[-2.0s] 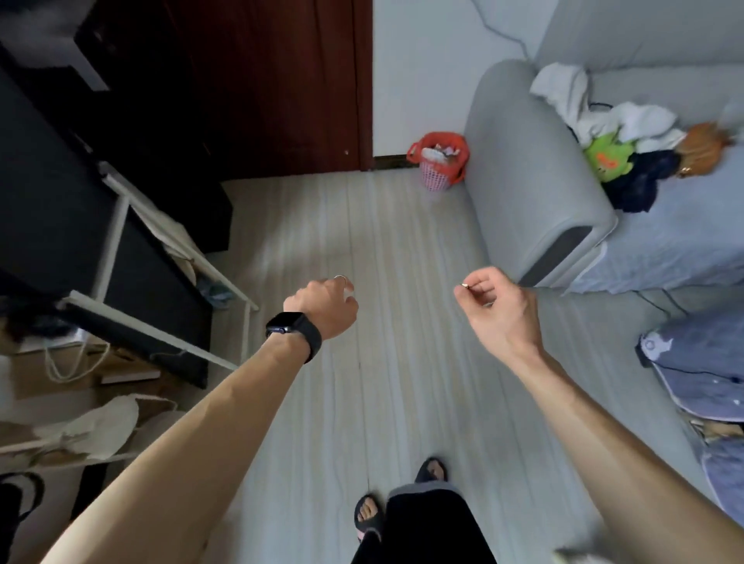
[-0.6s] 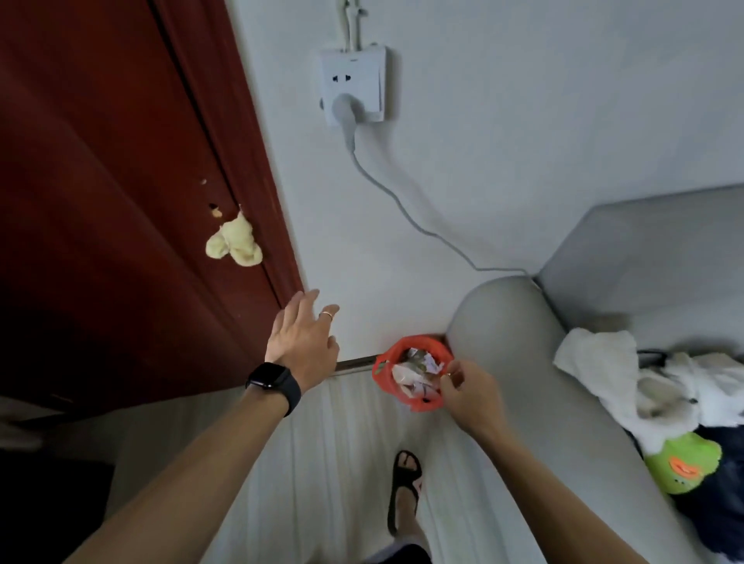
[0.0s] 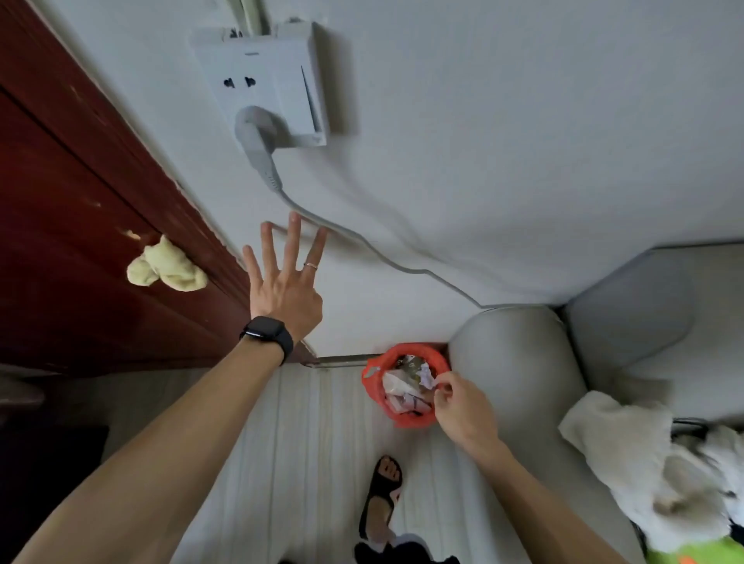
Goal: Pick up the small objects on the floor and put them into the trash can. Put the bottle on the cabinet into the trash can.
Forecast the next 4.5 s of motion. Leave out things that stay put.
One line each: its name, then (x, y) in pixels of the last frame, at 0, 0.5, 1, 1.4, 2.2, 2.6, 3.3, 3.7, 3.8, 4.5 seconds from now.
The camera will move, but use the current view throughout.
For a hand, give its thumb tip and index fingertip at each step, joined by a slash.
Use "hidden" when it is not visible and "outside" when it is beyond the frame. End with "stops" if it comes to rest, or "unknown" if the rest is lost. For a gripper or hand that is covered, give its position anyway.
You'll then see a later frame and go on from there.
left hand: (310, 298)/(318, 232) outside/(71, 536) unknown
right hand: (438, 394)/(435, 386) (138, 516)/(129, 512) unknown

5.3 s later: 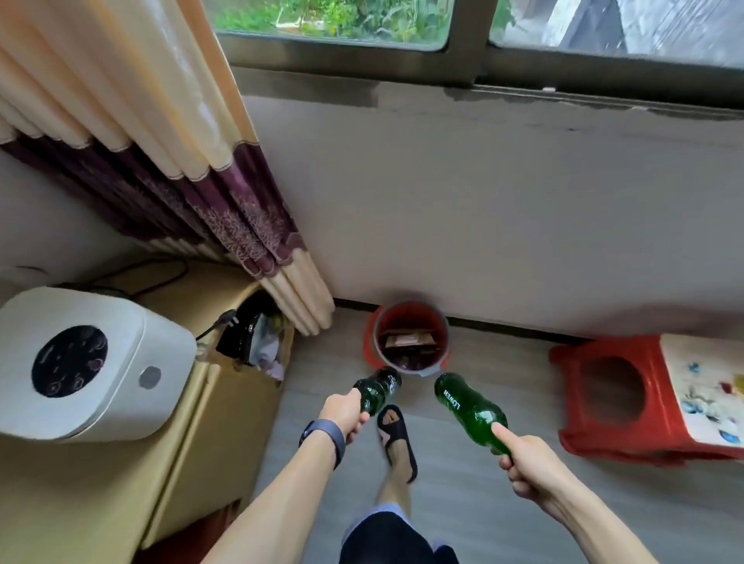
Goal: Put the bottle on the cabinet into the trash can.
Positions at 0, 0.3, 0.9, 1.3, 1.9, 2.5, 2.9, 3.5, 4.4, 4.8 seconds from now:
green glass bottle: (377, 390) (396, 333) (386, 331) (387, 338) hidden hidden hidden hidden hidden (392, 330)
green glass bottle: (472, 412) (458, 341) (404, 323) (403, 329) hidden hidden hidden hidden hidden (407, 329)
clear plastic bottle with blue cap and label: outside outside outside outside outside outside outside outside (459, 386) (458, 341)
left hand: (355, 394)/(363, 412) (390, 335)/(396, 346) (386, 332)/(388, 338) (388, 340)/(383, 346) (350, 342)/(348, 339) outside outside outside (414, 378)/(430, 347) (408, 346)/(406, 324)
right hand: (493, 428)/(495, 456) (467, 342)/(472, 358) (402, 328)/(414, 330) (403, 348)/(408, 329) (379, 330)/(369, 329) outside/(9, 557) outside outside (483, 366)/(482, 348) (461, 332)/(481, 330)

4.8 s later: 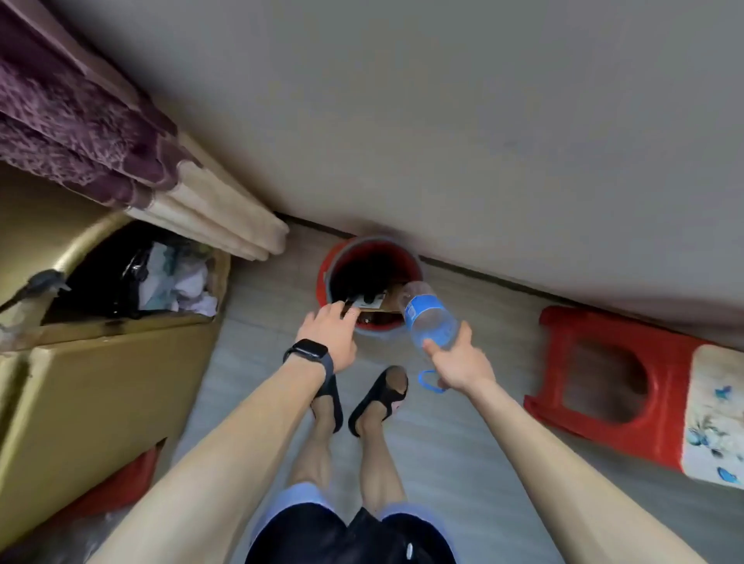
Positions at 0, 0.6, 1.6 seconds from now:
clear plastic bottle with blue cap and label: (429, 321) (406, 299) (408, 300)
left hand: (350, 340)/(355, 304) (342, 313)/(349, 281) (344, 317)/(350, 278)
right hand: (427, 337)/(460, 325) (383, 303)/(407, 304) (383, 295)/(403, 278)

